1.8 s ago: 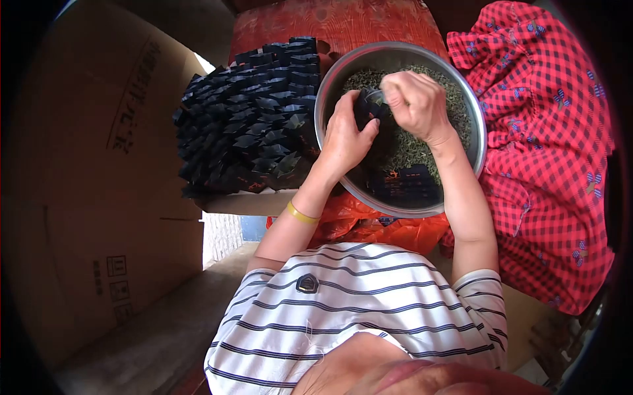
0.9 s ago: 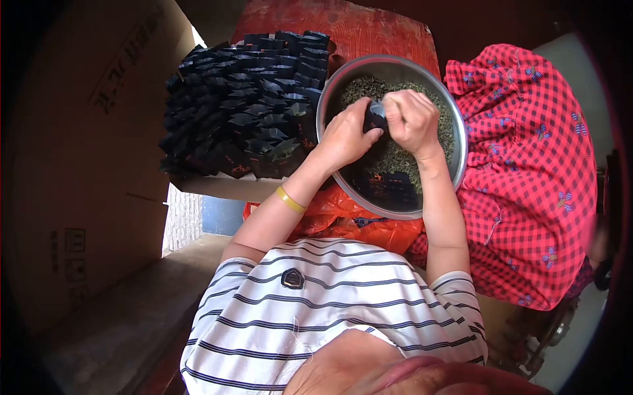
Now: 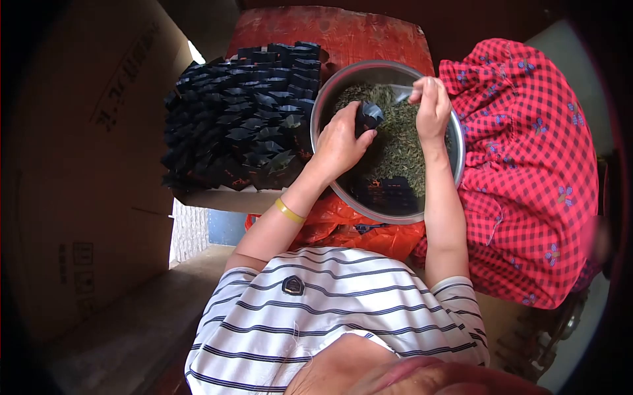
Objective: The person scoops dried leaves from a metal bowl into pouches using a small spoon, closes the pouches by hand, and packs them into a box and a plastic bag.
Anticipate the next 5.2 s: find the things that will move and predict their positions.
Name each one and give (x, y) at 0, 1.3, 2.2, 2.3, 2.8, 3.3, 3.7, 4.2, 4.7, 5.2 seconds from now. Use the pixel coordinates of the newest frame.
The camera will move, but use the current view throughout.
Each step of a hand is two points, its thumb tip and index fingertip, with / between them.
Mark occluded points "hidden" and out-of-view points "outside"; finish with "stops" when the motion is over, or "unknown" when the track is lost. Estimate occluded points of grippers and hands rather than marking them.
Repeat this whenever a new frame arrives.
small metal spoon: (396, 94) hidden (391, 95) (390, 101) hidden hidden hidden (378, 132) stops
black foil pouch: (368, 117) (367, 112) (364, 113) (360, 111) (362, 106) (364, 118) (370, 124) (389, 95) (382, 103) (369, 118)
left hand: (372, 132)/(355, 103) (370, 126)/(357, 97) (369, 126)/(353, 97) (368, 123)/(351, 98) (367, 113)/(353, 96) (359, 109)/(359, 108) (362, 115)/(361, 116) (355, 104)/(352, 91) (363, 113)/(357, 94) (365, 115)/(362, 100)
right hand: (426, 81)/(414, 84) (389, 87)/(387, 91) (422, 84)/(412, 89) (418, 84)/(409, 90) (360, 124)/(356, 104) (367, 112)/(369, 108) (374, 106)/(377, 102) (399, 89)/(402, 84) (398, 94)/(400, 90) (383, 111)/(381, 102)

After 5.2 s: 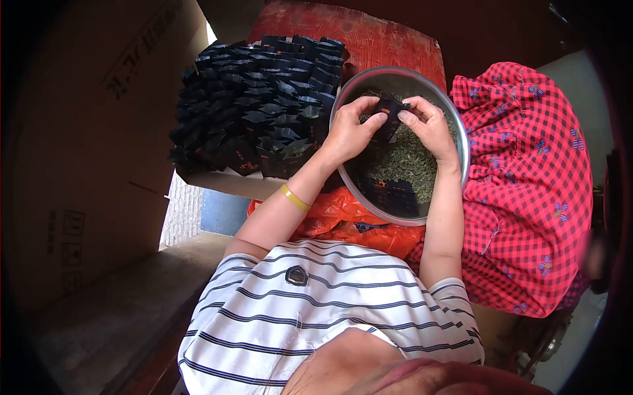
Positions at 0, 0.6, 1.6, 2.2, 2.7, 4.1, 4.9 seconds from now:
black foil pouch: (387, 118) (382, 137) (209, 183) stops
black foil pouch: hidden hidden hidden (388, 190) (391, 121) (386, 128) (389, 140)
left hand: (382, 116)/(380, 102) (382, 121)/(379, 121) (383, 117)/(384, 114) (385, 127)/(386, 116) (397, 127)/(396, 130) (384, 135)/(376, 98) (386, 158)/(389, 115)
right hand: (400, 114)/(398, 106) (391, 117)/(392, 112) (257, 124)/(250, 109) (399, 188)/(400, 178) (407, 116)/(409, 101) (396, 119)/(388, 115) (388, 133)/(379, 118)

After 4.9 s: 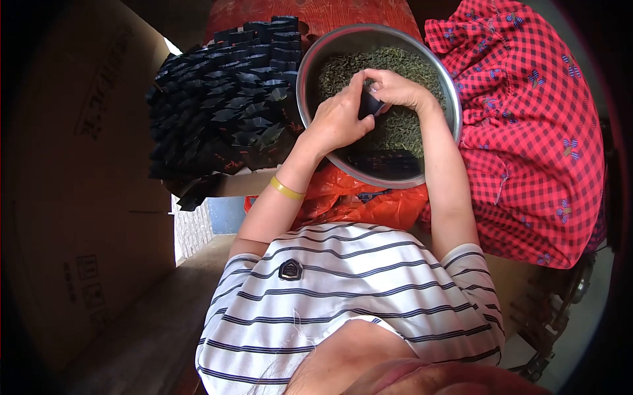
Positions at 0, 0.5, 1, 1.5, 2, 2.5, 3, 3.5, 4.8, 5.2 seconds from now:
small metal spoon: hidden hidden (374, 97) (380, 77) (387, 52) (370, 63) (374, 63) (378, 63) (386, 54) (352, 69)
black foil pouch: (369, 102) (368, 101) (355, 87) (355, 83) (356, 85) (356, 85) (354, 82) (355, 84) (356, 81) (352, 85)
left hand: (369, 121)/(361, 76) (367, 116)/(355, 82) (359, 97)/(342, 66) stops
right hand: (365, 95)/(354, 82) (367, 82)/(360, 73) (364, 73)/(361, 60) (363, 59)/(365, 61) (408, 32)/(397, 39) (390, 47)/(392, 48) (365, 68)/(364, 69) (396, 45)/(393, 48) (410, 38)/(402, 42) (362, 65)/(366, 67)

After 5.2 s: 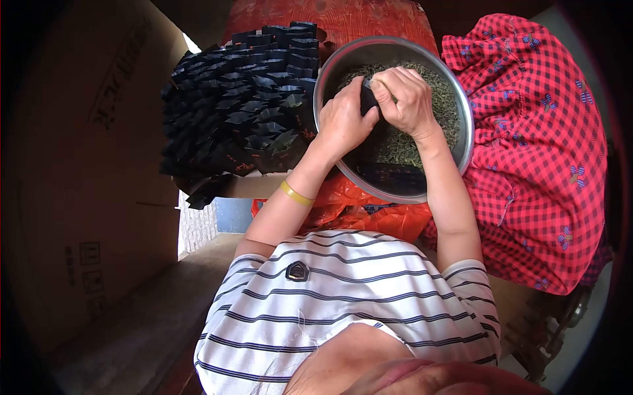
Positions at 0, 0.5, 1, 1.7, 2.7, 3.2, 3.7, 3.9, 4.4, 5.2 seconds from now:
small metal spoon: (368, 83) (381, 82) hidden hidden hidden hidden hidden (383, 102) stops
black foil pouch: (367, 98) (372, 97) (366, 94) (372, 98) (368, 111) (370, 120) (268, 151) (238, 163) (238, 190) (238, 190)
left hand: (375, 111)/(358, 78) (373, 110)/(357, 78) (372, 104)/(350, 67) (367, 88)/(365, 89) (367, 88)/(364, 94) (364, 83)/(361, 94) (318, 96)/(308, 91) (376, 106)/(375, 105) (369, 93)/(371, 88) (378, 108)/(376, 101)
right hand: (378, 79)/(382, 82) (406, 68)/(405, 69) (378, 91)/(376, 81) (378, 88)/(377, 79) (373, 86)/(376, 85) (378, 86)/(380, 85) (269, 132)/(269, 120) (227, 159)/(223, 150) (403, 126)/(398, 121) (399, 174)/(396, 162)

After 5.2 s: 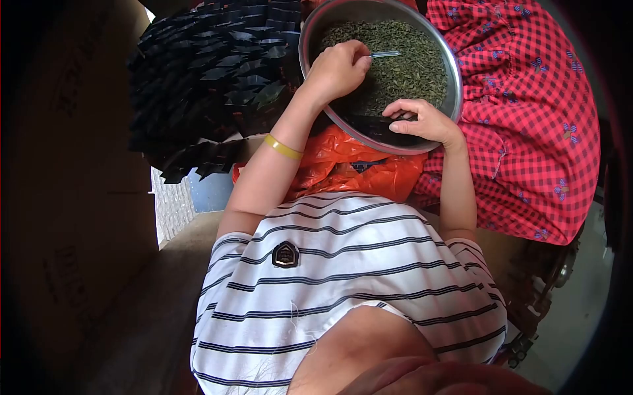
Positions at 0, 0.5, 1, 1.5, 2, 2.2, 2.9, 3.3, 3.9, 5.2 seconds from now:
black foil pouch: (381, 125) (383, 90) (374, 27) (375, 21) (378, 24) (379, 24) (373, 21) (378, 36) (368, 44) (351, 30)
left hand: (367, 59)/(364, 54) (390, 80)/(382, 73) (363, 28)/(371, 44) (364, 28)/(365, 38) (369, 31)/(367, 35) (370, 31)/(367, 36) (360, 26)/(363, 31) (373, 45)/(360, 33) (378, 58)/(362, 36) (364, 41)/(346, 19)
right hand: (391, 127)/(386, 115) (391, 79)/(387, 73) (409, 7)/outside (407, 23)/(392, 12) (406, 30)/(392, 11) (407, 31)/(392, 10) (406, 31)/(391, 9) (395, 39)/(382, 27) (383, 49)/(375, 47) (358, 46)/(356, 38)

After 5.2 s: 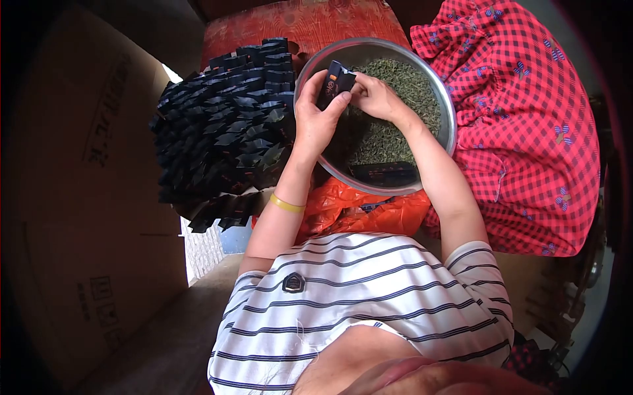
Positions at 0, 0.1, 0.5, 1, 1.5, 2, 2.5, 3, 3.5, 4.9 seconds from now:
small metal spoon: hidden hidden hidden (350, 86) (347, 92) (376, 71) hidden hidden hidden hidden
black foil pouch: (335, 85) (334, 83) (338, 88) (331, 89) (334, 89) (344, 96) (345, 99) (343, 97) stops
left hand: (348, 94)/(331, 74) (347, 93)/(328, 73) (352, 99)/(329, 73) (347, 98)/(326, 74) (349, 98)/(327, 74) (356, 110)/(336, 84) (357, 112)/(337, 86) (357, 110)/(334, 82) stops
right hand: (349, 96)/(347, 87) (345, 95)/(349, 87) (336, 97)/(342, 92) (359, 71)/(362, 72) (350, 70)/(349, 82) (393, 47)/(384, 59) (388, 51)/(383, 62) (359, 78)/(362, 76) (383, 61)/(386, 62) (387, 51)/(377, 62)

